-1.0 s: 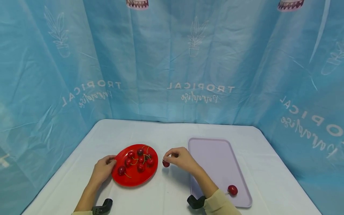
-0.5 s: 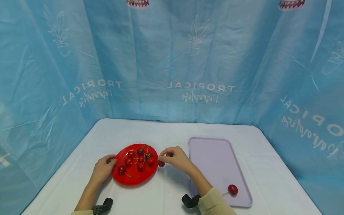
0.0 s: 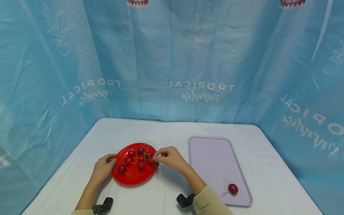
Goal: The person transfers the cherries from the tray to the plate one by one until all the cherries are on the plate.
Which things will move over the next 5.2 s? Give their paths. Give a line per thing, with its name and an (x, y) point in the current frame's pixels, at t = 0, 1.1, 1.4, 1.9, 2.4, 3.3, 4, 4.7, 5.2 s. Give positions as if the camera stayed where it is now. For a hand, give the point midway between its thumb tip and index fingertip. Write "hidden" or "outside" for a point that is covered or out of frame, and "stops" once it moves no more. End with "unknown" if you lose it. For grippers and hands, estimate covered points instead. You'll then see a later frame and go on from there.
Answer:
dark red cherry: (156, 163) (149, 166) (147, 167) stops
right hand: (154, 159) (147, 161) (148, 161) (154, 162) (161, 165) (175, 166) (183, 169) (193, 170) (201, 171)

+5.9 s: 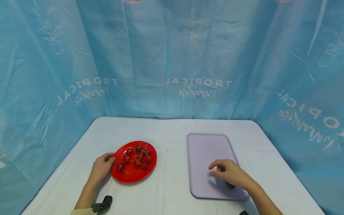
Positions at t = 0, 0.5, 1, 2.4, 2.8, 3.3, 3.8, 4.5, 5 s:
dark red cherry: (231, 185) (231, 185) hidden hidden (214, 178) (217, 179) (210, 175) (201, 171) (191, 167)
right hand: (211, 172) (217, 177) (221, 181) (219, 182) (216, 177) (221, 176) (216, 173) (207, 168) (197, 164)

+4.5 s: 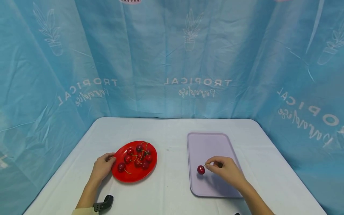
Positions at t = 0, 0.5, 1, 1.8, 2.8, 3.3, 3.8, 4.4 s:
dark red cherry: (201, 170) (191, 166) (182, 164) (167, 163) (149, 168) (140, 168) (133, 167) (131, 167)
right hand: (207, 167) (197, 163) (187, 160) (172, 158) (153, 163) (144, 163) (138, 162) (134, 161)

